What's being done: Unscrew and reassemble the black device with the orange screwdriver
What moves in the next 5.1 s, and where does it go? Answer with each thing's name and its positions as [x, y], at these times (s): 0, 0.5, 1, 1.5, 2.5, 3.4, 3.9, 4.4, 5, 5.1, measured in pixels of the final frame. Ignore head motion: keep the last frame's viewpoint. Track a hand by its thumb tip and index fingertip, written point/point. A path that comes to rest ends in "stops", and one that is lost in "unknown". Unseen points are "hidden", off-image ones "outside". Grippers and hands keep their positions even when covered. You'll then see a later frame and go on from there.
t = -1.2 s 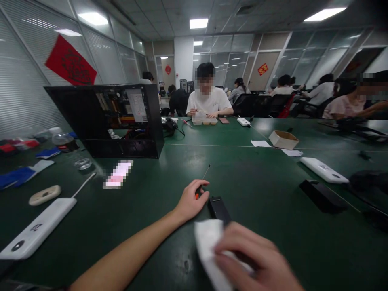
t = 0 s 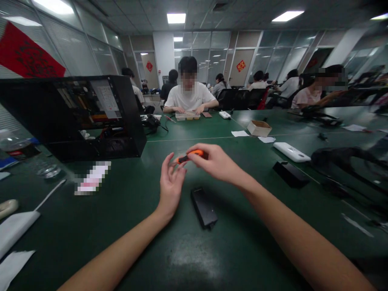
orange and black screwdriver: [187, 157] [204, 176] [204, 174] [205, 172] [205, 173] [206, 175] [199, 178] [217, 177] [214, 181] [213, 179]
left hand: [185, 172]/[176, 158] [211, 224]/[206, 184] [211, 224]/[206, 185] [211, 225]/[205, 185] [211, 224]/[206, 186] [207, 220]/[205, 184] stops
right hand: [188, 156]/[186, 155] [196, 177]/[205, 179] [196, 171]/[203, 174] [197, 169]/[204, 172] [197, 169]/[203, 171] [204, 181]/[202, 179] [202, 184]/[187, 177] [215, 185]/[209, 185] [211, 187]/[208, 188] [211, 184]/[208, 185]

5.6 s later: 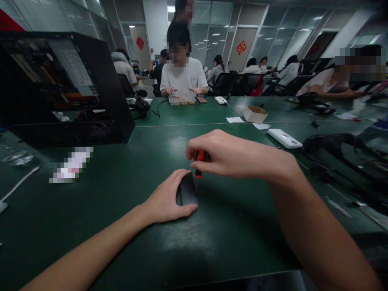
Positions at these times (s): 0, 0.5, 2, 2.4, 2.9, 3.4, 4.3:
orange and black screwdriver: [199, 167] [199, 175] [201, 168] [208, 178] [215, 176] stops
left hand: [195, 208]/[192, 172] [193, 207]/[194, 176] [187, 209]/[182, 178] [190, 204]/[190, 186] [188, 198]/[190, 185] stops
right hand: [195, 166]/[194, 167] [192, 182]/[183, 181] [200, 170]/[197, 173] [213, 176]/[216, 184] [220, 178]/[215, 184] [220, 177]/[214, 182] [219, 176]/[213, 182]

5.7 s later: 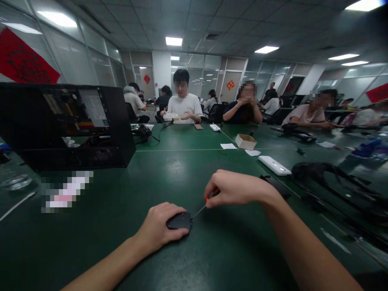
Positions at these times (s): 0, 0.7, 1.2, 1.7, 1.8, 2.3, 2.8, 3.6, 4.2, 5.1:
orange and black screwdriver: [209, 198] [201, 219] [200, 209] [200, 204] [199, 204] [202, 204] [193, 205] [201, 199] [203, 202] [203, 202]
black device with green circuit board: [179, 221] [179, 221] [176, 214] [174, 212] [174, 212] [175, 214] [176, 215] [176, 217] [172, 219] [311, 224]
flat black device cover: [179, 220] [181, 217] [176, 210] [174, 207] [174, 207] [174, 209] [176, 210] [166, 189] [160, 199] [184, 215]
left hand: [187, 231]/[186, 213] [188, 231]/[187, 211] [182, 221]/[180, 206] [174, 220]/[175, 204] [174, 219]/[174, 205] [175, 221]/[176, 205] [177, 224]/[176, 206] [165, 190]/[167, 200] [160, 193]/[160, 194] [178, 210]/[182, 206]
right hand: [209, 208]/[207, 205] [195, 226]/[195, 226] [195, 213]/[196, 213] [197, 209]/[196, 206] [197, 209]/[196, 206] [200, 208]/[197, 204] [194, 210]/[188, 208] [203, 203]/[201, 201] [176, 233]/[172, 208] [253, 213]/[243, 201]

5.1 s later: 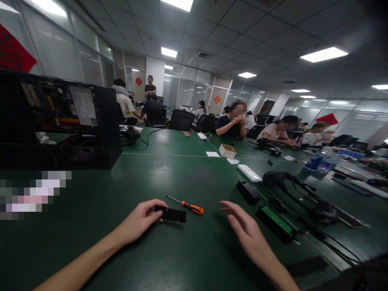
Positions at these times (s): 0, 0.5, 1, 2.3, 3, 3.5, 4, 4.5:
orange and black screwdriver: [188, 205] [188, 205] [188, 205] [188, 205] [188, 205] [185, 205] [179, 203] [179, 203]
flat black device cover: [171, 214] [204, 219] [275, 218] [271, 217] [275, 216] stops
black rectangular device: [248, 192] [248, 192] [248, 192] [248, 192] [189, 189] [167, 215] [162, 215] [163, 217]
left hand: [164, 213]/[168, 210] [164, 216]/[171, 211] [163, 209]/[167, 212] [159, 209]/[164, 210] [153, 201]/[156, 190] [161, 214]/[165, 208] [161, 229]/[163, 195] [159, 235]/[165, 198]
right hand: [230, 214]/[223, 204] [209, 226]/[201, 216] [280, 219]/[276, 212] [268, 216]/[268, 213] [194, 199]/[195, 194] [187, 209]/[184, 202] [180, 206]/[177, 206] [179, 205]/[175, 206]

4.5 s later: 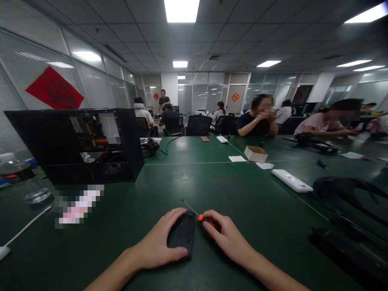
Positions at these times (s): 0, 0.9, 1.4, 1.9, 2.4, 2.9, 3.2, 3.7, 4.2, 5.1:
orange and black screwdriver: [202, 218] [205, 205] [188, 197] [186, 196] [186, 203] [187, 205] [181, 205] [184, 209] [202, 192] [198, 208]
left hand: [183, 255]/[186, 211] [191, 251]/[189, 211] [193, 246]/[190, 211] [193, 250]/[189, 211] [192, 252]/[188, 209] [187, 253]/[187, 211] [186, 251]/[186, 214] [185, 251]/[186, 211] [188, 251]/[185, 208] [191, 251]/[188, 209]
right hand: [202, 221]/[198, 221] [207, 202]/[203, 191] [184, 190]/[179, 184] [183, 191]/[181, 186] [185, 209]/[181, 208] [179, 205]/[175, 206] [179, 208]/[168, 201] [185, 211]/[173, 210] [201, 193]/[195, 193] [197, 211]/[191, 215]

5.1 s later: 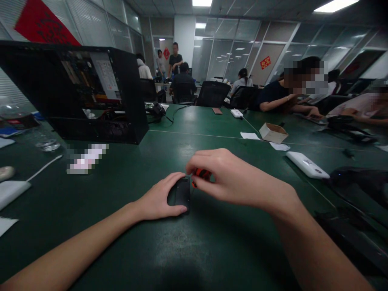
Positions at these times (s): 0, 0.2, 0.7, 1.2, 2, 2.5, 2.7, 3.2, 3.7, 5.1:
orange and black screwdriver: [199, 175] [198, 175] [191, 173] [195, 167] [191, 184] [204, 187] [206, 189] [209, 193] [213, 186] [197, 192]
black rectangular device: [182, 195] [182, 195] [181, 195] [182, 196] [181, 197] [180, 204] [177, 203] [177, 202] [177, 202] [171, 186]
left hand: [185, 210]/[187, 176] [185, 211]/[187, 177] [185, 211]/[186, 176] [185, 213]/[188, 177] [186, 214]/[192, 184] [183, 223]/[187, 195] [184, 216]/[186, 198] [186, 210]/[187, 198] [187, 215]/[187, 197] [174, 192]/[176, 179]
right hand: [197, 178]/[190, 181] [195, 178]/[188, 182] [183, 174]/[178, 172] [186, 159]/[186, 157] [192, 187]/[178, 185] [212, 190]/[206, 195] unknown

